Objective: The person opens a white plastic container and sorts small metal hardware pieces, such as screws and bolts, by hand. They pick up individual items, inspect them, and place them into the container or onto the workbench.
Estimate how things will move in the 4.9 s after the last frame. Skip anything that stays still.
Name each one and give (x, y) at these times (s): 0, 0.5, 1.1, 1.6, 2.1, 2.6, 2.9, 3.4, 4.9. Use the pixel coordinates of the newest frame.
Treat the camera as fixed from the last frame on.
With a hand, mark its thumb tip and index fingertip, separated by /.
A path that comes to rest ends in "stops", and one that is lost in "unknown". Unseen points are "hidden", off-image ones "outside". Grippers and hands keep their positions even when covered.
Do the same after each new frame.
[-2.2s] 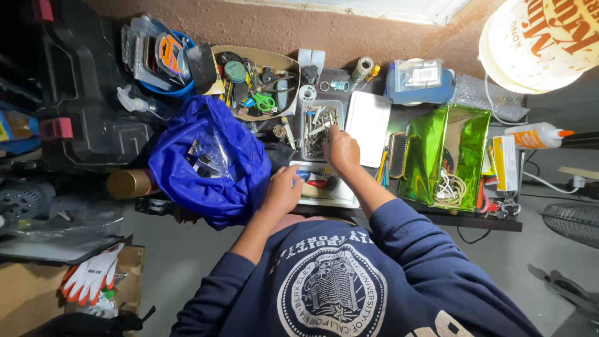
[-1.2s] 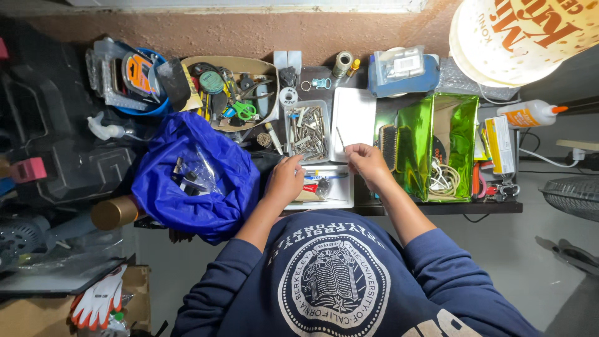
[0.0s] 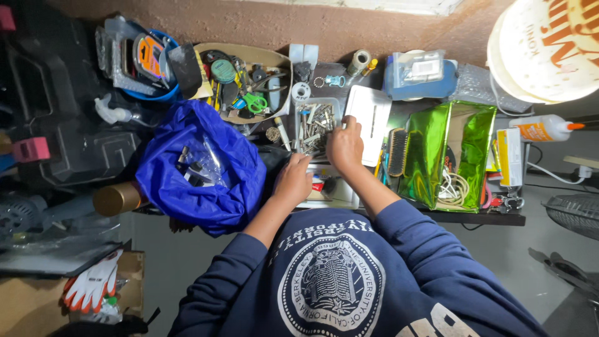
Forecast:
left hand: (311, 175)/(311, 160) (310, 173)/(311, 158) (313, 170)/(314, 158) (309, 170)/(310, 159) (299, 170)/(302, 159) stops
right hand: (331, 137)/(337, 135) (333, 139)/(336, 138) (365, 132)/(372, 131) (371, 126)/(378, 123) (335, 169)/(330, 164) (326, 144)/(311, 135) (325, 144)/(326, 143) (337, 147)/(334, 145) (327, 133)/(330, 131)

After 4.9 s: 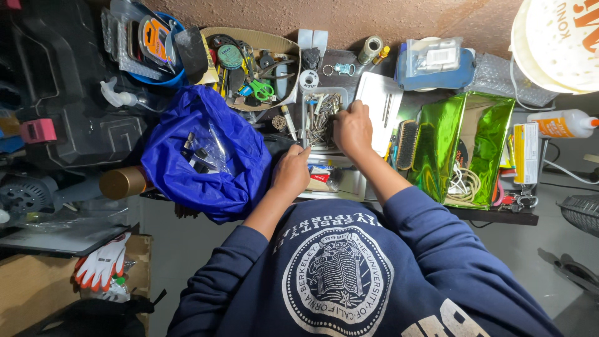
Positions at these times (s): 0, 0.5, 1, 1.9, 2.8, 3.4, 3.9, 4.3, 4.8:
short metal bit: hidden (337, 114) (390, 112) stops
small metal tool with blue T-shaped head: (311, 110) (311, 110) (311, 110) (312, 108) (358, 114) (385, 98) stops
right hand: (336, 124)/(340, 122) (336, 117)/(338, 119) (392, 117)/(392, 113) (311, 117)/(320, 124) (357, 124)/(352, 127) (375, 110)/(383, 116) (331, 146)/(332, 142) (339, 107)/(331, 101) (330, 112)/(329, 111)

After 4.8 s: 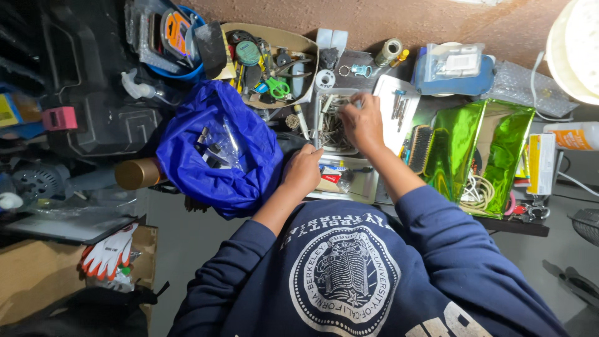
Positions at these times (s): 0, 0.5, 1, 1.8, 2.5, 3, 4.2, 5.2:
slim metal screw bit: (344, 109) (400, 113) (397, 117) (392, 119) stops
white plastic wall plug: hidden hidden hidden hidden hidden hidden (346, 134) (338, 123)
left hand: (315, 164)/(322, 152) (315, 163)/(322, 153) (315, 163)/(321, 153) (314, 164)/(321, 152) (314, 164)/(322, 153) (311, 161)/(320, 149) (312, 179)/(316, 168) (315, 165)/(317, 156)
right hand: (342, 114)/(341, 112) (396, 120)/(401, 119) (396, 128)/(396, 125) (389, 121)/(390, 113) (331, 116)/(327, 109) (344, 126)/(344, 112) (342, 142)/(347, 125) (334, 128)/(337, 131)

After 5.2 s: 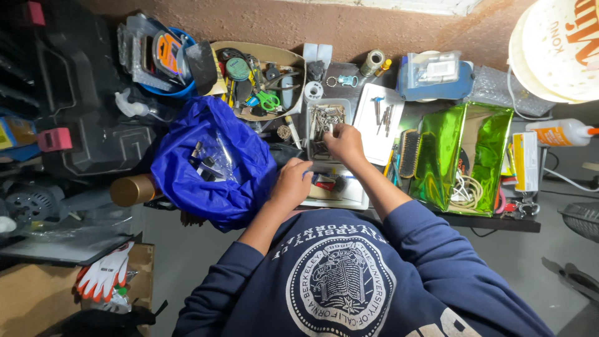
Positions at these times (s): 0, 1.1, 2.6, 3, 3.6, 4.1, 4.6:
white plastic wall plug: (331, 130) (369, 137) (297, 168) (297, 169) (296, 173) (295, 184) (294, 179)
white plastic wall plug: hidden hidden (307, 132) (304, 148) (299, 172) (298, 182) (297, 178)
left hand: (310, 173)/(311, 163) (316, 173)/(318, 164) (287, 150)/(303, 153) (290, 152)/(302, 156) (295, 157)/(304, 157) (297, 168)/(301, 163) (296, 163)/(299, 159)
right hand: (327, 136)/(330, 138) (362, 142)/(369, 136) (305, 139)/(305, 126) (313, 149)/(310, 142) (323, 167)/(319, 164) (342, 129)/(341, 120) (329, 134)/(328, 131)

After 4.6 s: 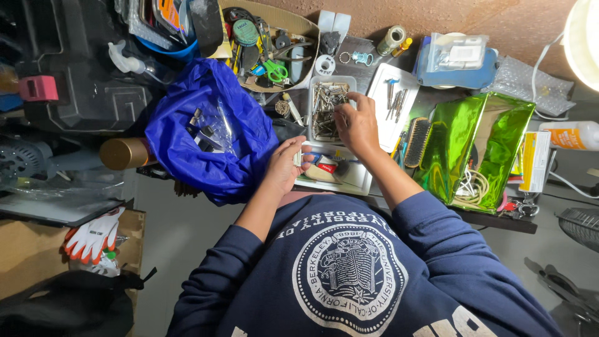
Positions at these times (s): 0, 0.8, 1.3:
right hand: (338, 115)/(337, 111) (320, 137)/(329, 137) (326, 133)/(328, 137)

